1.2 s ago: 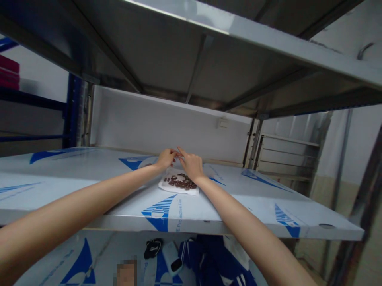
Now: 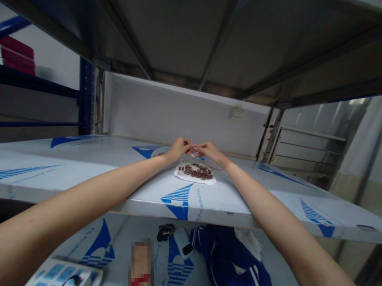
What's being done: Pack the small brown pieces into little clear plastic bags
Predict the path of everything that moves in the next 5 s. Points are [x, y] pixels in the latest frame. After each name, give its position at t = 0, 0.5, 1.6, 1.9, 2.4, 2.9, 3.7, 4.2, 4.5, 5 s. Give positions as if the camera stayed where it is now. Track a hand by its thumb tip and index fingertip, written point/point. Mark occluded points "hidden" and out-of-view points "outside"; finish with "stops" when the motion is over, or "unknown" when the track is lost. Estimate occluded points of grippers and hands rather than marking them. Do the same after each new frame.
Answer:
small clear plastic bag: [192, 155] [195, 155] [194, 146] [182, 143] [184, 152] [194, 155] stops
left hand: [195, 144]/[193, 149] [195, 145]/[191, 151] [194, 146]/[192, 133] [184, 146]/[184, 135] [185, 154]/[186, 144] [193, 160]/[196, 149] [194, 159]/[194, 149] [191, 158]/[191, 150] [192, 158]/[190, 148] [193, 162]/[191, 151]
right hand: [191, 148]/[189, 153] [196, 147]/[193, 152] [203, 136]/[200, 138] [190, 170]/[189, 168] [186, 174]/[185, 174] [198, 150]/[200, 150] [201, 151]/[201, 150] [199, 164]/[198, 164] [197, 164]/[197, 164] [196, 151]/[195, 150]

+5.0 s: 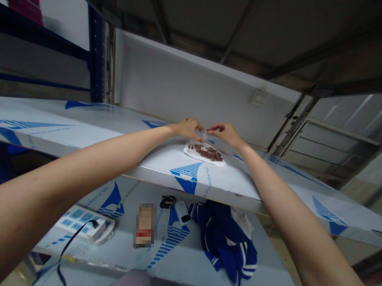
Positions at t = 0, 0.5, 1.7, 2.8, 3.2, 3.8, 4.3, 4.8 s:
small clear plastic bag: [203, 136] [195, 130] [200, 135] [198, 135] [197, 136] [200, 138] [196, 136] [204, 139]
left hand: [203, 141]/[202, 131] [197, 132]/[195, 124] [201, 138]/[200, 131] [199, 139]/[199, 132] [199, 140]/[198, 134] [202, 143]/[201, 135] [198, 139]/[196, 132] [205, 145]/[205, 137]
right hand: [208, 131]/[207, 131] [201, 144]/[199, 145] [207, 131]/[207, 131] [203, 142]/[204, 145] [203, 151]/[202, 152] [207, 130]/[206, 134] [200, 149]/[200, 150] [204, 133]/[206, 139]

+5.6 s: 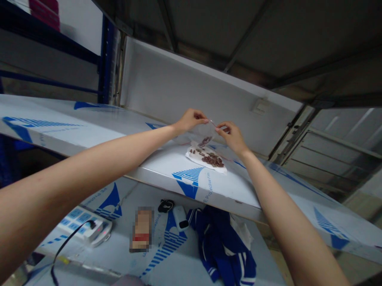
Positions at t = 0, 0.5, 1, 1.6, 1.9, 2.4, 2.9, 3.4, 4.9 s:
small clear plastic bag: [206, 133] [204, 135] [202, 135] [203, 138] [205, 139] [202, 125] [185, 137] hidden hidden
small clear plastic bag: hidden hidden hidden hidden hidden hidden [222, 150] [217, 140] [211, 138]
left hand: [209, 120]/[208, 123] [209, 121]/[209, 125] [210, 124]/[208, 125] [213, 125]/[211, 129] [212, 126]/[210, 130] [201, 111]/[200, 113] [196, 129]/[187, 134] [216, 136]/[212, 141] [213, 131]/[205, 139]
right hand: [215, 128]/[216, 129] [213, 129]/[221, 122] [213, 130]/[214, 132] [212, 129]/[211, 131] [213, 129]/[214, 132] [219, 132]/[218, 125] [226, 157]/[225, 156] [219, 132]/[219, 133] [218, 133]/[215, 138]

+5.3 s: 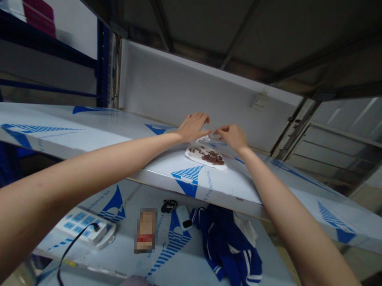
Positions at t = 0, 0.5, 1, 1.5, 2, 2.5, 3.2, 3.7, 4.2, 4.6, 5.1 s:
small clear plastic bag: [207, 137] [211, 131] [207, 130] [207, 136] [209, 141] stops
left hand: [210, 129]/[208, 123] [212, 138]/[211, 121] [209, 136]/[209, 121] [209, 143]/[210, 129] [211, 149]/[212, 136] [209, 144]/[209, 133] [209, 145]/[209, 136] [207, 146]/[208, 136] [210, 146]/[211, 140] [210, 143]/[210, 136] [209, 147]/[209, 137]
right hand: [218, 130]/[217, 134] [215, 129]/[214, 134] [217, 130]/[215, 138] [218, 162]/[216, 160] [213, 139]/[214, 141] [217, 151]/[214, 149] [214, 155]/[212, 157] [215, 148]/[213, 146] [216, 136]/[215, 135] [221, 157]/[218, 156] [217, 145]/[216, 144]

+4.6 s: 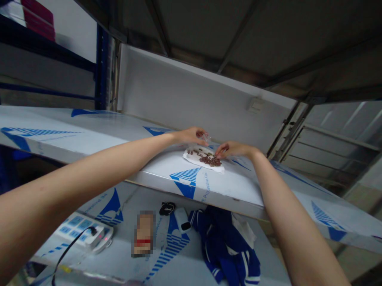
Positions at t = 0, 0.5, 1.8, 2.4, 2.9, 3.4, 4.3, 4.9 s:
left hand: [208, 145]/[208, 139] [207, 149]/[207, 140] [209, 149]/[209, 142] [205, 147]/[206, 139] [210, 146]/[209, 137] [207, 122]/[206, 126] [209, 124]/[207, 129] [210, 124]/[210, 129]
right hand: [219, 159]/[216, 158] [214, 147]/[214, 146] [213, 136]/[214, 139] [210, 153]/[210, 156] [209, 135]/[208, 140] [214, 131]/[214, 134] [218, 128]/[219, 124] [216, 129]/[215, 129]

